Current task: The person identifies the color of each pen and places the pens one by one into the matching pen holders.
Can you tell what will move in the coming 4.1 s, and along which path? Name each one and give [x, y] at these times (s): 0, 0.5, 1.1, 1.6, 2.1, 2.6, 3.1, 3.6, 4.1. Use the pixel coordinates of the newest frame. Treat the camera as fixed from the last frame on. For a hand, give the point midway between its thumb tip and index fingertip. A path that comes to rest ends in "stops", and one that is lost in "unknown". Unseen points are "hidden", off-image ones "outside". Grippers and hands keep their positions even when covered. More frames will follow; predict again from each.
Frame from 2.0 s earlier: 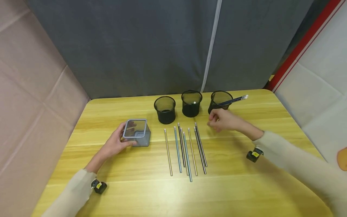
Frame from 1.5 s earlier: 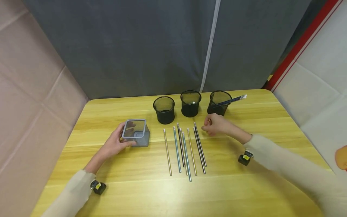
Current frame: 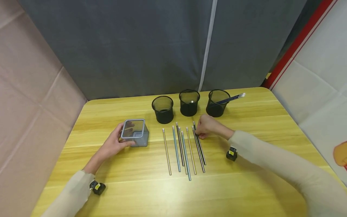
black pencil with white eraser: [200, 143] [200, 144] [200, 144] [200, 143] [203, 143] [204, 140] [203, 135] [199, 126] [193, 110]
right hand: [198, 134] [199, 135] [198, 135] [198, 134] [198, 135] [201, 131] [200, 125] [198, 117] [194, 104]

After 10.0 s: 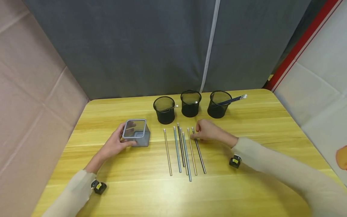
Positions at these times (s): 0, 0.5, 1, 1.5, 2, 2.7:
black pencil with white eraser: [199, 151] [201, 151] [201, 151] [202, 151] [204, 146] [199, 139]
right hand: [195, 135] [196, 138] [195, 138] [195, 137] [197, 132] [192, 125]

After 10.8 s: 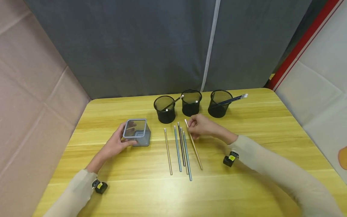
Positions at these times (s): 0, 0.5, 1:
gold pencil with white eraser: [194, 145] [190, 138] [188, 131]
right hand: [189, 130] [187, 124] [187, 118]

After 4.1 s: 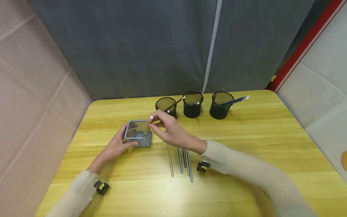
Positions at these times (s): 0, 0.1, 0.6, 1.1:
gold pencil with white eraser: [147, 127] [146, 128] [142, 136] [142, 136]
right hand: [148, 125] [146, 128] [156, 123] [171, 122]

